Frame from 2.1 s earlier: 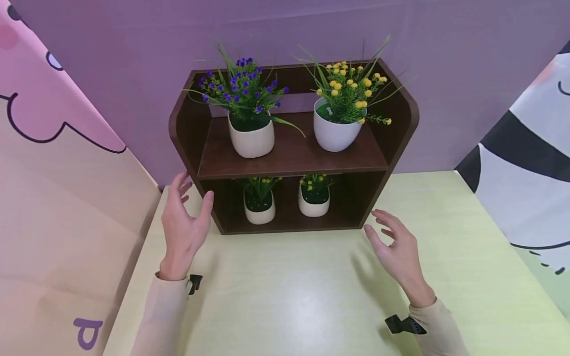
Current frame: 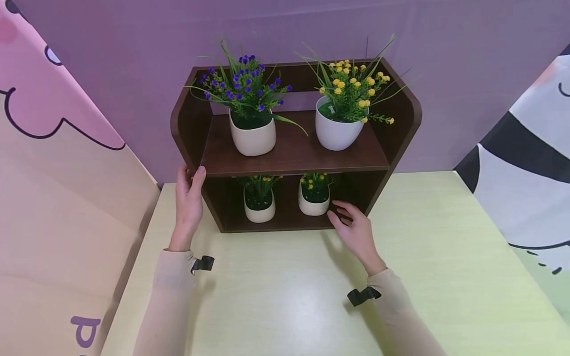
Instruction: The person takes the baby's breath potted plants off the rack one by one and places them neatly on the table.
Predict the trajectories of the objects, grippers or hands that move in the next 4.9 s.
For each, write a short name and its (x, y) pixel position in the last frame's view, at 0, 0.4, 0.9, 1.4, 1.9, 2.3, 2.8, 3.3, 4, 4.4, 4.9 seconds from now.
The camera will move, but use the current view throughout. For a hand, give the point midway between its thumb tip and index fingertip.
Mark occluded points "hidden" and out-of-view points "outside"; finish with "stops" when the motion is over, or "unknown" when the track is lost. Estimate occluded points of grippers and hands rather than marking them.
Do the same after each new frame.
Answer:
yellow flowers in cream pot with lettering: (313, 194) (313, 194) (313, 194) (315, 193) (316, 194) (316, 195) (318, 200) (322, 206) (336, 213) (343, 217) (355, 223)
right hand: (340, 207) (336, 204) (330, 202) (330, 203) (332, 204) (333, 206) (334, 213) (340, 221) (353, 230) (361, 233) (374, 241)

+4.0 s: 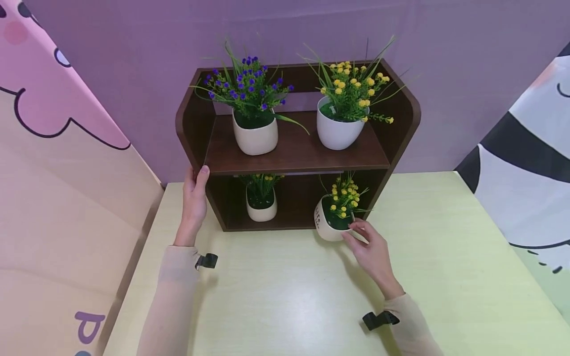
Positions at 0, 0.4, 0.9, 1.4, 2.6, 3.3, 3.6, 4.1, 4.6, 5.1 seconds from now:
yellow flowers in cream pot with lettering: (337, 212) (344, 216) (356, 222) (369, 231) (417, 229) (441, 229) (449, 230) (455, 231) (451, 233) (451, 233)
right hand: (354, 229) (361, 232) (374, 239) (389, 249) (433, 250) (455, 250) (462, 250) (467, 250) stops

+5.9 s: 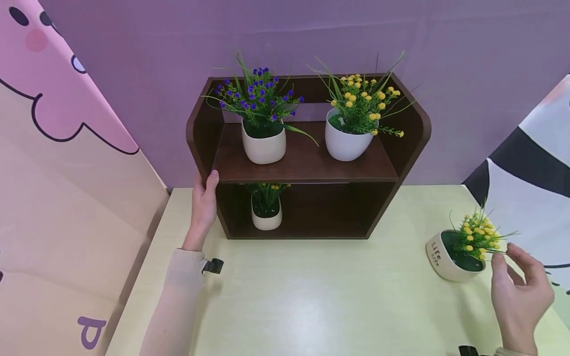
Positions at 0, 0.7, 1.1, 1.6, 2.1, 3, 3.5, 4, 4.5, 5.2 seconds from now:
right hand: (505, 246) (468, 211) (439, 198) (414, 178) (397, 168) (380, 149) (376, 143) (377, 138) (370, 137) (371, 140)

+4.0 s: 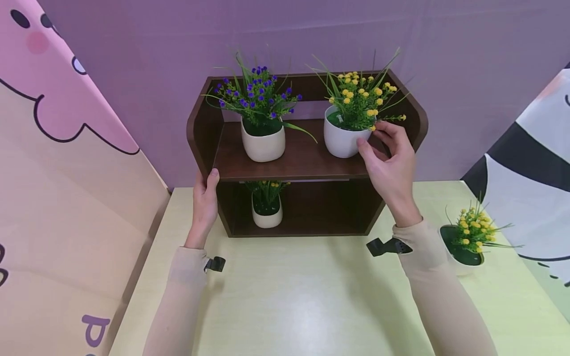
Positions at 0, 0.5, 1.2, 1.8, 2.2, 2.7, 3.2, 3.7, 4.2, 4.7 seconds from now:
yellow flowers in round white pot: (350, 118) (350, 118) (348, 118) (354, 120) (356, 125) (359, 131) (361, 139) (370, 147) (371, 156) (368, 168)
right hand: (375, 135) (368, 134) (369, 136) (373, 140) (375, 145) (378, 152) (380, 159) (388, 167) (391, 176) (389, 188)

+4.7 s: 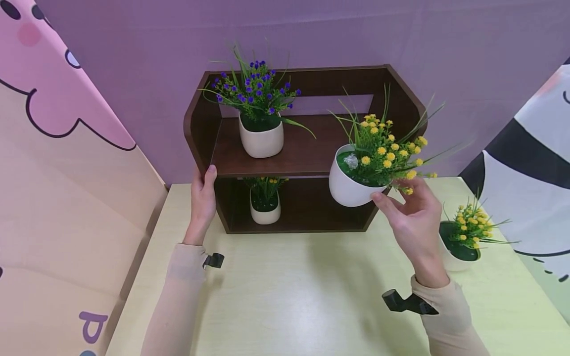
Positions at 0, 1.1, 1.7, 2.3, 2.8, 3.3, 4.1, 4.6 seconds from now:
yellow flowers in round white pot: (367, 164) (367, 193) (372, 204) (381, 215) (392, 222) (401, 232) (408, 235) (409, 236)
right hand: (387, 184) (386, 215) (391, 226) (400, 234) (409, 241) (416, 247) (422, 247) (422, 249)

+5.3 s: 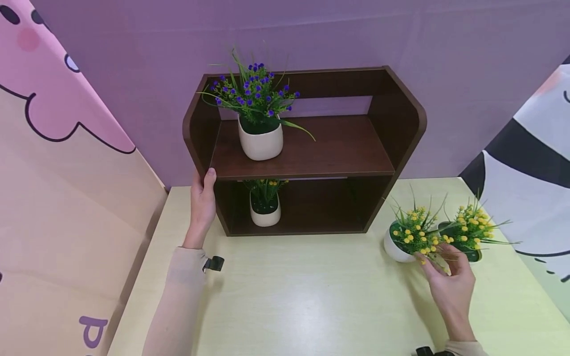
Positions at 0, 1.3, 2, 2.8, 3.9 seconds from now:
left hand: (224, 165) (224, 165) (225, 165) (226, 175) (229, 207)
right hand: (432, 248) (449, 207) (435, 184) (416, 170) (399, 152)

